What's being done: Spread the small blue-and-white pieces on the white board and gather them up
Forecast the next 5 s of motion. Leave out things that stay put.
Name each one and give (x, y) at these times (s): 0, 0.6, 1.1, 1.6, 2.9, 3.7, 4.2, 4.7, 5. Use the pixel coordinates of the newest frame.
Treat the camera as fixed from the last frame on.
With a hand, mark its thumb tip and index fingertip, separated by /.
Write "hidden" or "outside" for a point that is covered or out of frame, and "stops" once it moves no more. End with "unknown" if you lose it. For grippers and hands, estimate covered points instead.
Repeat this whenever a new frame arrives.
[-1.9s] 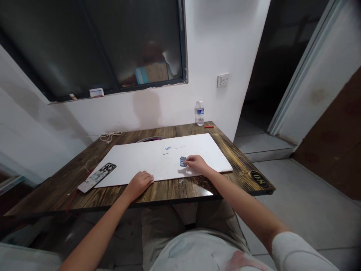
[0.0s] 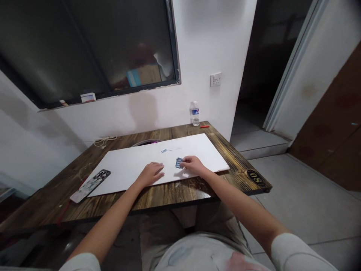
small blue-and-white piece: hidden hidden (158, 182) (174, 166) hidden hidden hidden hidden hidden
small blue-and-white piece: (164, 151) (164, 151) (164, 151) (164, 151) (163, 162) (162, 181) (167, 180) (174, 164) hidden
left hand: (164, 173)/(166, 167) (158, 188)/(159, 177) (159, 181)/(158, 183) (177, 165)/(173, 168) (164, 173)/(165, 168) (161, 185)/(162, 183) (166, 179)/(169, 181) (174, 166)/(177, 168) (174, 163)/(180, 161)

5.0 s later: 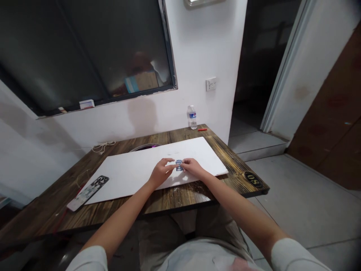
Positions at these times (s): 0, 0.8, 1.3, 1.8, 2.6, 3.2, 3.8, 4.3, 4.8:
bunch of small blue-and-white pieces: (179, 165) (180, 163) (180, 165) (179, 166) (178, 165) (183, 158) (183, 159) (184, 160) (181, 161)
small blue-and-white piece: (169, 154) (170, 173) (170, 187) (174, 179) (175, 166) hidden hidden hidden hidden
small blue-and-white piece: (177, 152) (177, 152) (177, 152) (177, 152) (177, 152) (175, 153) (174, 154) (181, 160) hidden
left hand: (172, 167)/(178, 165) (173, 169)/(174, 166) (172, 188)/(172, 184) (173, 179)/(173, 181) (176, 164)/(175, 167) (177, 155)/(179, 155) (173, 156)/(175, 158) (183, 161)/(181, 161) (182, 162)/(180, 163)
right hand: (179, 165)/(182, 168) (181, 164)/(184, 166) (180, 165)/(183, 167) (178, 166)/(182, 168) (177, 167)/(180, 168) (183, 159)/(185, 161) (183, 158)/(185, 162) (184, 159)/(185, 162) (181, 161)/(182, 163)

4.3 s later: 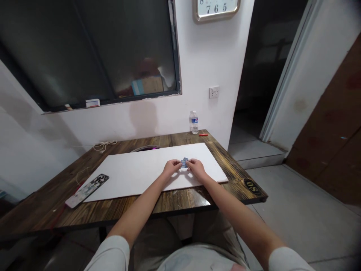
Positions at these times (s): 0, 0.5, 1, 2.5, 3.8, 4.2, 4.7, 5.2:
bunch of small blue-and-white pieces: (185, 163) (182, 164) (182, 164) (180, 164) (182, 166) (181, 166) (181, 167) (176, 161)
left hand: (184, 164)/(182, 164) (183, 165)/(181, 166) (183, 165)/(180, 167) (182, 165)/(182, 164) (180, 168)/(184, 165) (181, 167)/(181, 163) (179, 167)/(180, 165) (168, 161)/(170, 160)
right hand: (185, 162)/(186, 165) (183, 164)/(183, 166) (183, 164)/(184, 165) (181, 166)/(183, 168) (184, 167)/(180, 167) (183, 167)/(182, 168) (181, 168)/(182, 169) (176, 162)/(177, 162)

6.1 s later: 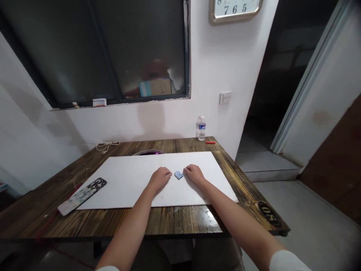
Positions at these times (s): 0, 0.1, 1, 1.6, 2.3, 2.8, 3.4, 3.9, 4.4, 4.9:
bunch of small blue-and-white pieces: (179, 175) (179, 175) (177, 173) (179, 173) (180, 175) (180, 175) (178, 180) (177, 182) (176, 176) (176, 182)
left hand: (171, 174)/(173, 176) (170, 173)/(172, 176) (172, 172)/(175, 174) (173, 173)/(175, 175) (172, 173)/(174, 173) (171, 172)/(173, 172) (175, 182)/(178, 176) (176, 186)/(180, 178) (174, 180)/(178, 177) (170, 174)/(172, 172)
right hand: (185, 169)/(183, 171) (185, 169)/(183, 171) (179, 174)/(179, 176) (182, 171)/(181, 175) (180, 171)/(180, 173) (177, 186)/(173, 175) (180, 184)/(177, 173) (184, 182)/(180, 172) (178, 173)/(175, 172) (177, 187)/(173, 180)

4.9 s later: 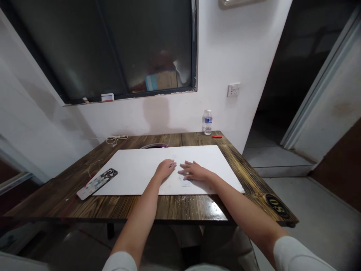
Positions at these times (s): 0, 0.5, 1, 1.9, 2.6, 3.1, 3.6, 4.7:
bunch of small blue-and-white pieces: (182, 173) (186, 172) (181, 168) (175, 162) (170, 159) (176, 163) (181, 168) (180, 168)
left hand: (176, 166)/(177, 164) (176, 169)/(180, 165) (183, 177)/(187, 170) (183, 177)/(187, 170) (180, 171)/(181, 164) (169, 167)/(172, 166) (185, 182)/(188, 174) (179, 183)/(185, 170)
right hand: (184, 178)/(179, 172) (187, 177)/(182, 167) (185, 163)/(183, 162) (185, 166)/(183, 161) (184, 167)/(182, 166) (188, 160)/(186, 164) unknown

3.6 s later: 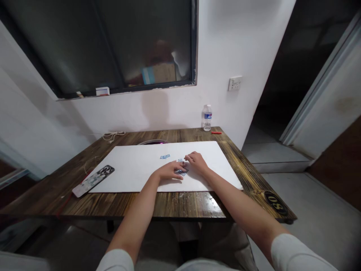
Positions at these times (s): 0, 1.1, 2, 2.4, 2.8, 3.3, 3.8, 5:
left hand: (183, 179)/(186, 171) (177, 180)/(183, 167) (176, 171)/(178, 170) (176, 168)/(177, 162) (179, 176)/(183, 175) (172, 164)/(172, 158) (189, 188)/(195, 173) (182, 178)/(184, 167)

